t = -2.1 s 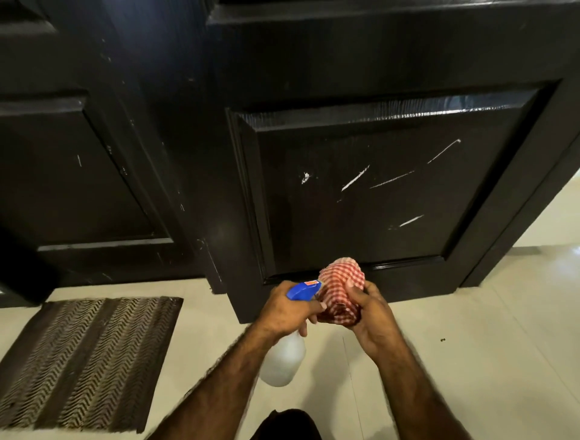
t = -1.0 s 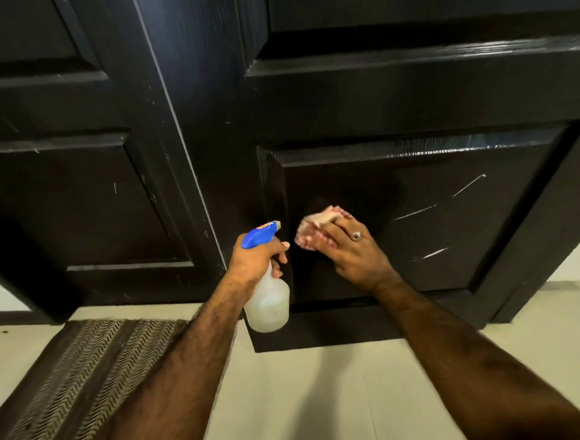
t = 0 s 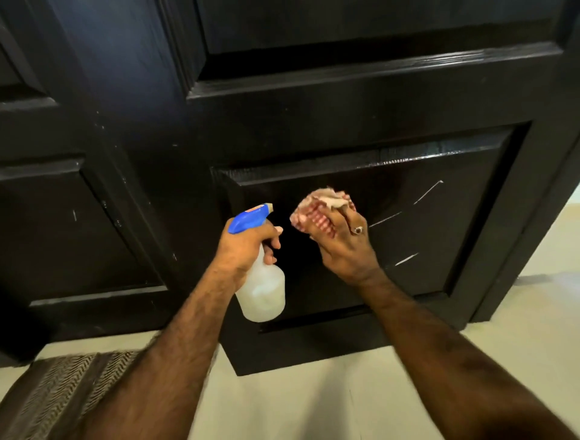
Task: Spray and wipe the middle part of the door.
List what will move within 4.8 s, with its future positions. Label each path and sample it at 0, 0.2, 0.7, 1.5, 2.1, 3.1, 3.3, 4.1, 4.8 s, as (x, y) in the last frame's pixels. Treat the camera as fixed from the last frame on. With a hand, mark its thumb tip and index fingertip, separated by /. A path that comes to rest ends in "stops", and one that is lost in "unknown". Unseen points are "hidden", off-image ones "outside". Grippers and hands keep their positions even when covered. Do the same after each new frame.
spray bottle with blue nozzle: (259, 276) (289, 271) (329, 256) (391, 234) (389, 291) (360, 324) (366, 317) (353, 335) (330, 330)
red and white checkered cloth: (319, 210) (411, 189) (455, 186) (482, 150) (455, 271) (421, 291) (413, 298) (393, 292) (390, 296)
left hand: (278, 230)/(276, 211) (310, 229)/(307, 236) (353, 217)/(350, 222) (418, 193)/(414, 198) (413, 258)/(407, 260) (380, 290)/(376, 297) (386, 283)/(382, 288) (374, 301)/(367, 306) (346, 294)/(344, 298)
right hand: (320, 231)/(307, 214) (394, 199)/(398, 177) (438, 196)/(444, 174) (468, 183)/(466, 153) (440, 279)/(460, 265) (418, 296)/(431, 295) (413, 294)/(413, 299) (397, 288)/(405, 284) (373, 298)/(383, 296)

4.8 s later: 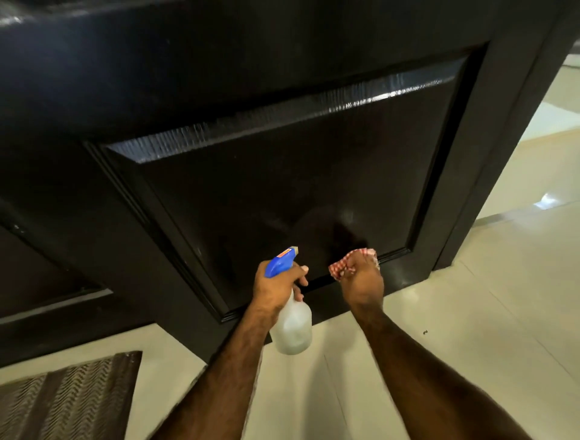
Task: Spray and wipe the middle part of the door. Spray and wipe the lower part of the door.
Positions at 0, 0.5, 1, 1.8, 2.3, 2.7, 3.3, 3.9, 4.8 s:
spray bottle with blue nozzle: (289, 312) (273, 304) (274, 312) (252, 335) (223, 320) (215, 340) (188, 361) (208, 353) (247, 339)
red and white checkered cloth: (352, 261) (324, 210) (332, 266) (320, 284) (262, 220) (244, 265) (279, 277) (275, 286) (334, 268)
left hand: (303, 269)/(301, 275) (286, 257)/(284, 268) (287, 269)/(284, 277) (262, 288)/(262, 281) (230, 274)/(228, 275) (223, 294)/(223, 291) (199, 312)/(195, 324) (216, 310)/(213, 320) (257, 301)/(256, 303)
right hand: (335, 267)/(345, 262) (343, 198)/(346, 195) (323, 281)/(329, 261) (306, 297)/(304, 282) (254, 225)/(251, 211) (241, 263)/(245, 259) (270, 294)/(252, 288) (268, 309)/(252, 306) (325, 280)/(311, 278)

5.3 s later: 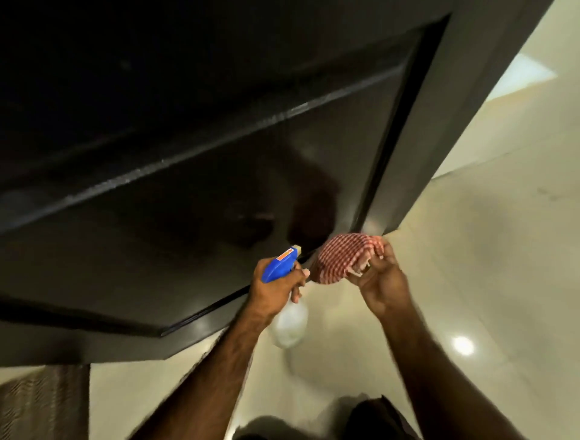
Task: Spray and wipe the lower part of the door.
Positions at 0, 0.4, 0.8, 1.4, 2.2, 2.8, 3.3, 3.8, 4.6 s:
spray bottle with blue nozzle: (288, 308) (292, 300) (250, 335) outside hidden hidden hidden hidden hidden
red and white checkered cloth: (346, 256) (339, 233) (345, 254) (375, 326) hidden hidden hidden hidden hidden
dark paneled door with silver knob: (245, 127) (245, 127) (245, 127) (245, 127) (245, 127) (245, 127) (245, 127) (245, 127) outside
left hand: (302, 274)/(298, 280) (317, 255)/(307, 265) (293, 283)/(286, 290) (334, 439)/outside unknown
right hand: (364, 253)/(368, 240) (389, 212)/(351, 217) (364, 255)/(368, 239) (397, 328)/(386, 297) unknown

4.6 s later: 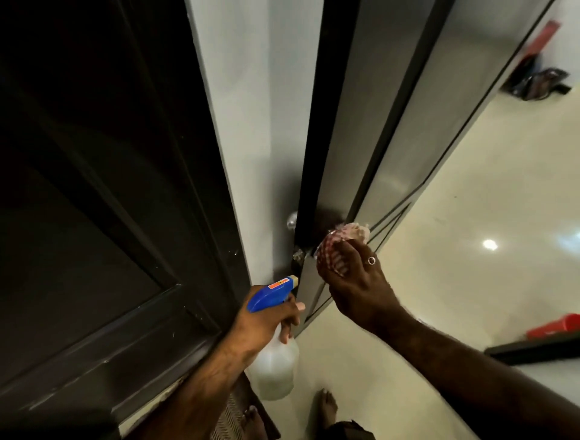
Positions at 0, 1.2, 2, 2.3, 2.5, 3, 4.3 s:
spray bottle with blue nozzle: (273, 351) (310, 361) (271, 351) (256, 352) (263, 345) (290, 323) (316, 328)
red and white checkered cloth: (339, 245) (338, 258) (332, 253) (334, 272) (336, 278) (330, 246) (349, 264)
dark paneled door with silver knob: (417, 118) (425, 113) (427, 111) (436, 94) (423, 100) (423, 116) (419, 137)
left hand: (300, 303)/(295, 315) (316, 303)/(321, 317) (296, 298)/(291, 315) (285, 302)/(275, 320) (293, 296)/(285, 311) (308, 276)/(306, 289) (329, 279)/(327, 292)
right hand: (333, 283)/(324, 262) (338, 249)/(341, 239) (321, 279)/(325, 249) (344, 240)/(328, 244) (337, 247)/(318, 253) (320, 284)/(320, 257) (352, 274)/(342, 245)

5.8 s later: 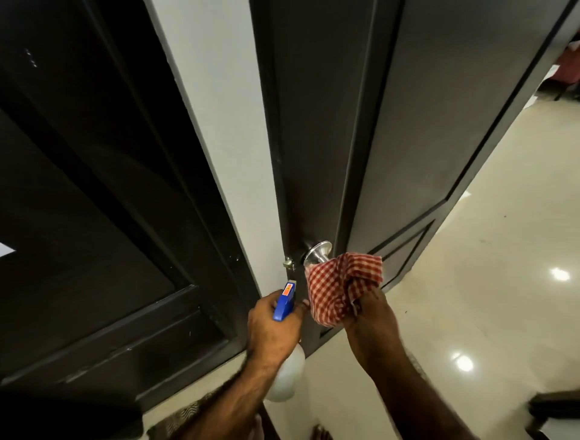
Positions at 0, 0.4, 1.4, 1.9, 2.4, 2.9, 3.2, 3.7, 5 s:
spray bottle with blue nozzle: (285, 356) (254, 338) (242, 314) (251, 312) (251, 317) (263, 321) (256, 340) (268, 321) (269, 317)
red and white checkered cloth: (341, 285) (306, 249) (319, 253) (336, 238) (319, 251) (323, 281) (318, 282) (312, 255) (307, 261)
dark paneled door with silver knob: (408, 127) (362, 101) (357, 114) (370, 114) (355, 123) (400, 131) (420, 131) stops
left hand: (302, 301)/(295, 307) (279, 294)/(270, 291) (275, 277)/(269, 283) (279, 274)/(275, 278) (280, 278)/(275, 282) (279, 278)/(275, 289) (270, 288)/(267, 300) (274, 272)/(275, 284) (278, 267)/(276, 276)
right hand: (351, 292)/(346, 280) (306, 258)/(326, 230) (309, 260)/(330, 261) (329, 250)/(333, 255) (293, 280)/(314, 247) (331, 246)/(312, 264) (344, 250)/(303, 273) (298, 279)/(312, 250) (308, 272)/(317, 246)

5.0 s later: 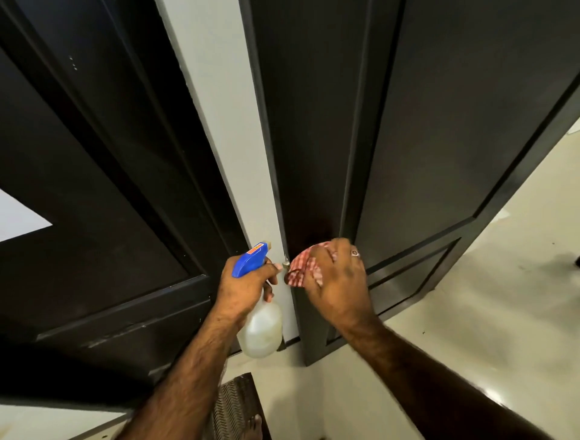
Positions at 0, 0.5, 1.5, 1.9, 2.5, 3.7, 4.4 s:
spray bottle with blue nozzle: (259, 313) (262, 319) (251, 321) (264, 312) (268, 319) (256, 326) (260, 326)
red and white checkered cloth: (306, 264) (316, 258) (327, 258) (313, 257) (313, 260) (327, 281) (333, 264)
left hand: (275, 266)/(271, 275) (278, 272)/(274, 282) (266, 274)/(263, 284) (278, 265)/(276, 274) (283, 271)/(279, 281) (274, 277)/(271, 288) (279, 276)/(276, 288)
right hand: (306, 275)/(318, 250) (315, 260)/(330, 249) (323, 255)/(335, 252) (311, 293)/(302, 277) (307, 283)/(312, 258) (336, 256)/(328, 258) (326, 259)/(333, 251)

